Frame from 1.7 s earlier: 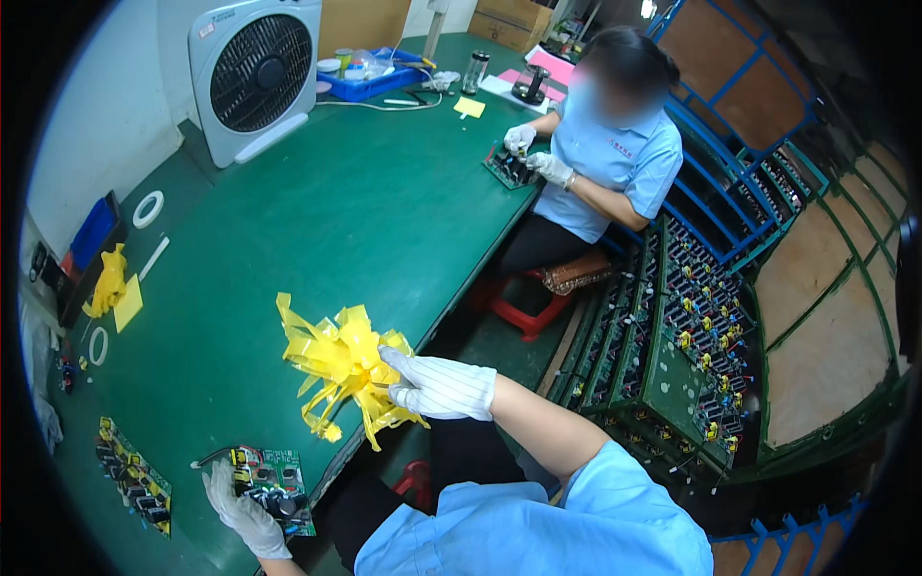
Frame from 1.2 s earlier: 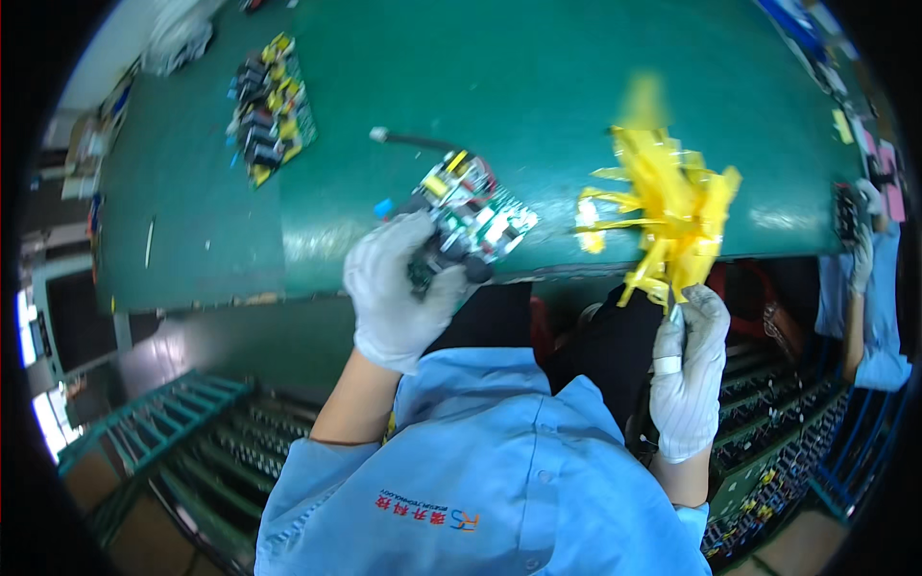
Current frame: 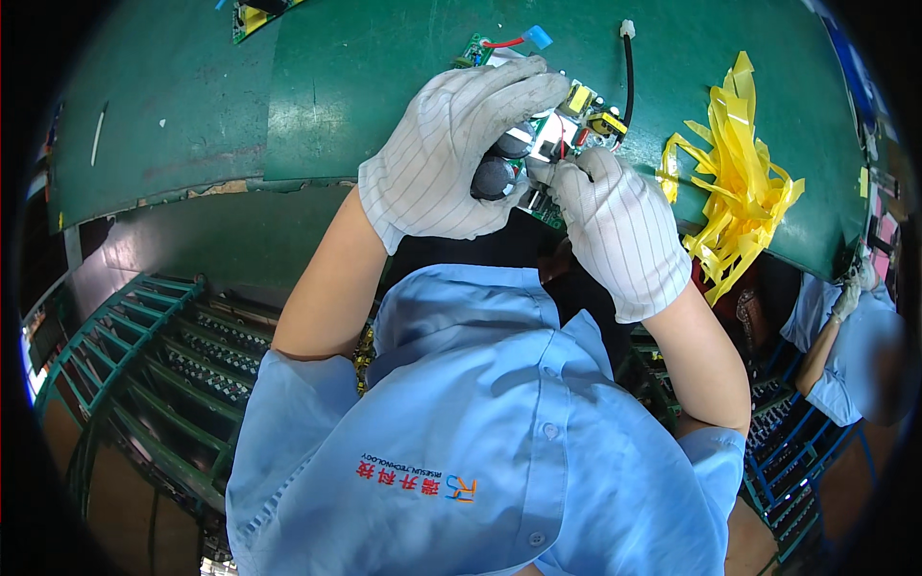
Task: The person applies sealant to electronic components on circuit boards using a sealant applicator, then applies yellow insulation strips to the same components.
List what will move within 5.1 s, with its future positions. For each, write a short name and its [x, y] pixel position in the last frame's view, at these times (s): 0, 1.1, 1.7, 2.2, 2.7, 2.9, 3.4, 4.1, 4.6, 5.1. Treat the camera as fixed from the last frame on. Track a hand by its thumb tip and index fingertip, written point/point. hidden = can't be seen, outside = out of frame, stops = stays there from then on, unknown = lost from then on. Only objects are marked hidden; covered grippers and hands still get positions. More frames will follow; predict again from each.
right hand: [570, 196]/[560, 173] [572, 200]/[545, 151] [575, 218]/[563, 170] [567, 206]/[548, 141] [566, 196]/[547, 156] [572, 198]/[555, 152] [583, 237]/[562, 180] [565, 194]/[544, 148] [565, 188]/[547, 151] [558, 183]/[542, 146]

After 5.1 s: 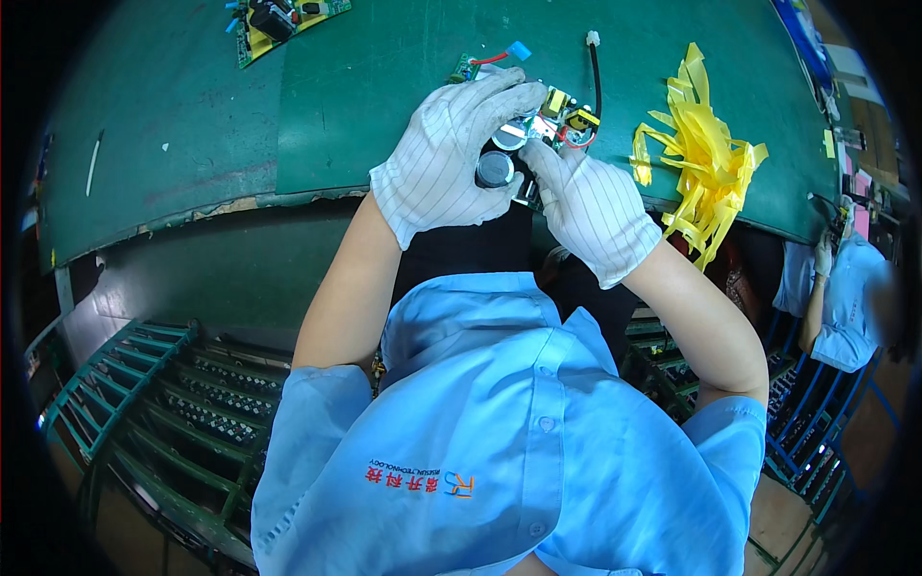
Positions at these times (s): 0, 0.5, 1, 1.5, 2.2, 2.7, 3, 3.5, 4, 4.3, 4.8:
small green circuit board with black cable: [530, 132] [542, 136] [591, 148] [692, 177] [546, 158] [551, 155] [555, 152] [550, 154] [563, 162] [560, 162] [546, 162]
small metal blade: hidden hidden [678, 240] [619, 254] [545, 172] [530, 166] [528, 168] [530, 163] [566, 181] [586, 192] [533, 124]
left hand: [499, 167]/[538, 93] [495, 175]/[533, 96] [483, 200]/[538, 124] [481, 97]/[506, 91] [427, 61]/[470, 94] unknown
right hand: [544, 181]/[526, 150] [644, 198]/[641, 168] [672, 258]/[681, 223] [615, 280]/[631, 238] [548, 199]/[561, 172] [533, 195]/[544, 170] [531, 195]/[542, 172] [536, 191]/[544, 145] [637, 199]/[643, 165] [595, 207]/[612, 170] [545, 153]/[544, 126]

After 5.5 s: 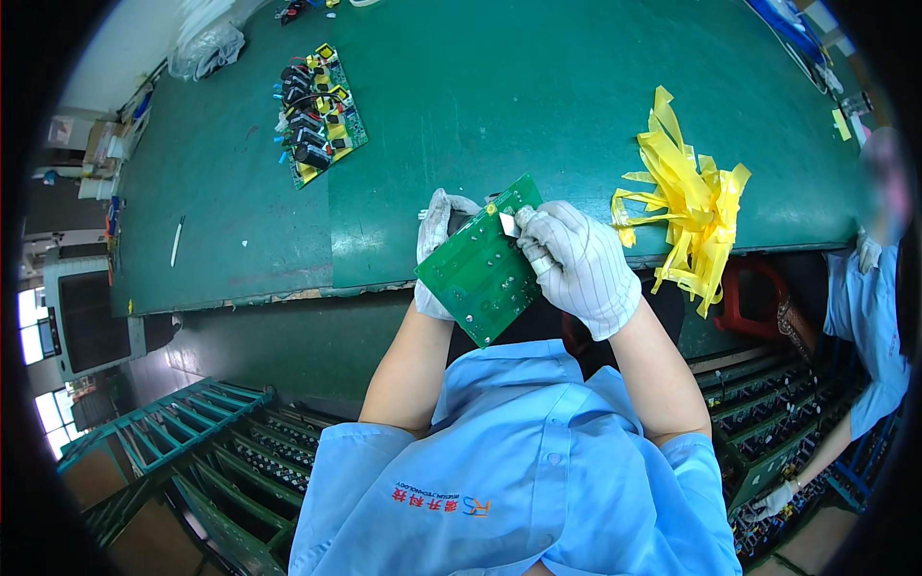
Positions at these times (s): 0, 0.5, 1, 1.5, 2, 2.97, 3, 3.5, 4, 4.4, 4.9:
small green circuit board with black cable: [481, 261] [481, 259] [492, 264] [788, 79] [736, 130] [858, 212] stops
long circuit board panel with capacitors: [318, 115] [318, 115] [318, 115] [318, 115] [318, 115] [314, 107] [314, 107] [356, 117] [450, 203] stops
small metal blade: [509, 225] [499, 221] hidden hidden hidden hidden hidden hidden [548, 283] [524, 282] [523, 281]
left hand: [435, 195]/[463, 208] [433, 195]/[461, 208] [430, 193]/[458, 208] outside [790, 141]/[754, 123] [316, 165]/[319, 135] [317, 164]/[319, 133] [373, 140]/[356, 108] [513, 163]/[510, 149] stops
right hand: [524, 242]/[521, 224] [518, 237]/[499, 205] [538, 227]/[521, 194] [602, 290]/[604, 256] [665, 382]/[671, 357] [589, 346]/[582, 338] [590, 346]/[584, 338] [584, 347]/[588, 328] [562, 303]/[564, 277] [537, 301]/[537, 282] [529, 300]/[534, 283]

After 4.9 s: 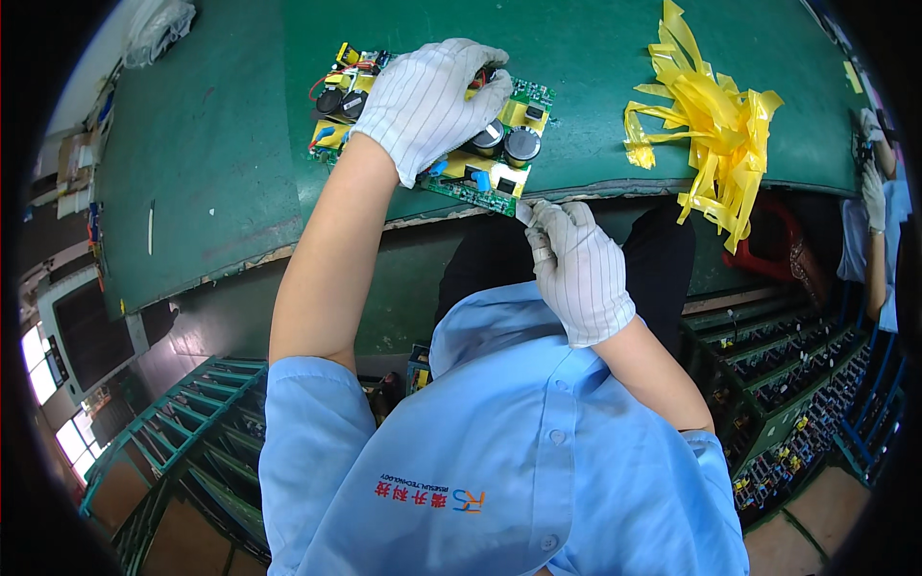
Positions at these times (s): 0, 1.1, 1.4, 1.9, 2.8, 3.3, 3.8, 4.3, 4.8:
long circuit board panel with capacitors: [429, 130] [429, 131] [429, 130] [426, 126] [437, 124] [442, 122] [348, 104] [400, 147] [423, 152]
small metal blade: [523, 212] hidden hidden hidden hidden hidden [618, 202] [579, 242] [551, 239]
yellow tape strip: [486, 173] [486, 173] [475, 171] [456, 166] [624, 101] [624, 129] [628, 136] stops
left hand: [498, 81]/[490, 56] [497, 78]/[490, 60] [498, 76]/[488, 63] [499, 78]/[491, 64] [392, 117]/[391, 69] [364, 131]/[379, 85] [320, 130]/[305, 130] [385, 175]/[433, 136] [410, 172]/[433, 138]
right hand: [533, 234]/[536, 213] [548, 226]/[531, 182] [545, 216]/[526, 179] [516, 193]/[500, 160] [657, 187]/[658, 130] [633, 194]/[634, 150] [620, 215]/[632, 162] [587, 261]/[596, 234] [559, 258]/[563, 237]

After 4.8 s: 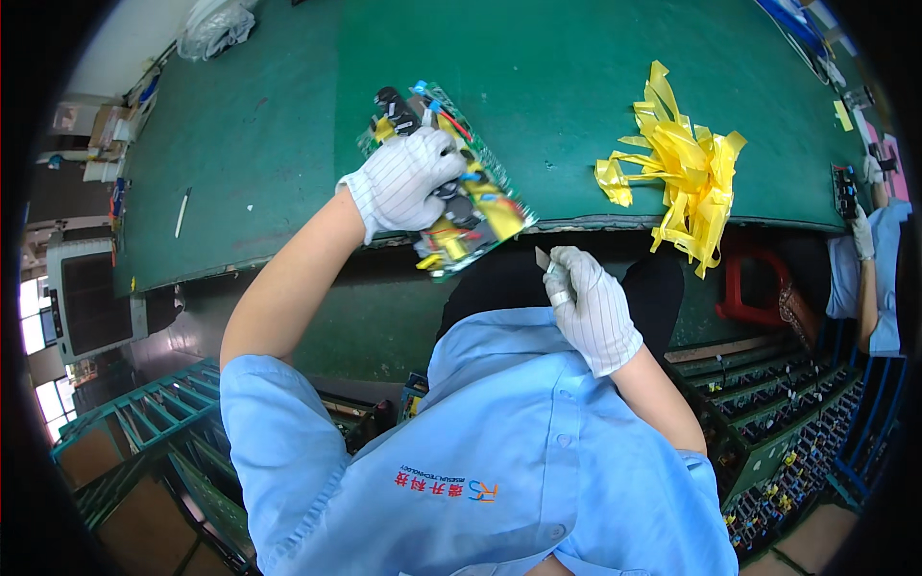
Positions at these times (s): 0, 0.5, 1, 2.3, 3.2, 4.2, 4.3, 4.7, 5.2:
long circuit board panel with capacitors: [447, 180] [464, 182] [463, 183] [464, 179] [464, 195] [459, 190] [458, 191] [455, 188] [447, 185]
small metal blade: [543, 259] [544, 230] [546, 225] [527, 203] hidden hidden hidden hidden hidden
yellow tape strip: hidden [529, 198] [529, 198] [529, 198] [477, 161] [471, 156] [470, 157] [454, 139] [455, 135]
left hand: [434, 195]/[456, 170] [504, 138]/[506, 117] [499, 143]/[504, 124] [497, 133]/[508, 115] [432, 92]/[437, 88] [430, 90]/[439, 85] stops
right hand: [549, 276]/[553, 258] [555, 248]/[561, 237] [554, 249]/[559, 240] [546, 215]/[529, 190] [519, 225]/[495, 208] [524, 204]/[501, 157] [524, 202]/[496, 169] [492, 202]/[465, 168] [504, 161]/[472, 154]

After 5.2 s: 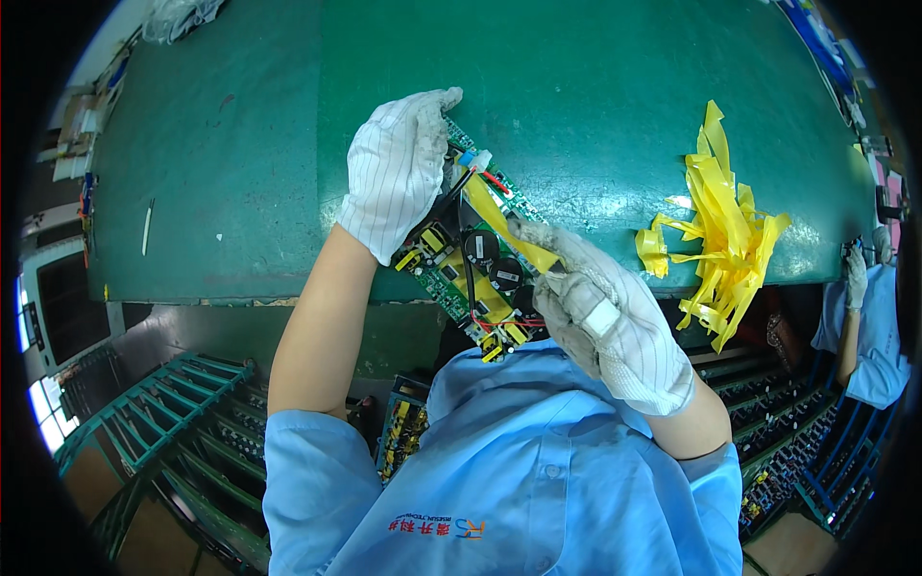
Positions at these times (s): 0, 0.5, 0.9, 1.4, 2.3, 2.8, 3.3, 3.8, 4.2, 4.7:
long circuit board panel with capacitors: [464, 242] [477, 237] [470, 240] [490, 247] [487, 253] [487, 253] [481, 250] [461, 221] [488, 281] [434, 266]
small metal blade: hidden hidden hidden hidden hidden hidden [604, 369] [622, 323] hidden hidden
yellow tape strip: [507, 230] [515, 358] [762, 262] [760, 264] [755, 304] [754, 298] hidden hidden hidden hidden
left hand: [445, 114]/[453, 98] [440, 111]/[454, 81] [415, 101]/[423, 77] [445, 205]/[470, 159] [656, 231]/[710, 233] [666, 185]/[715, 188] [481, 262]/[519, 214] [453, 227]/[470, 182] [457, 275]/[471, 226] [408, 260]/[426, 238]
right hand: [571, 279]/[518, 240] [629, 407]/[573, 341] [770, 307]/[777, 263] [723, 333]/[759, 292] [687, 345]/[734, 315] [673, 394]/[707, 367] [606, 386]/[626, 354] [618, 344]/[644, 308] [582, 124]/[600, 75] [468, 158]/[414, 78]

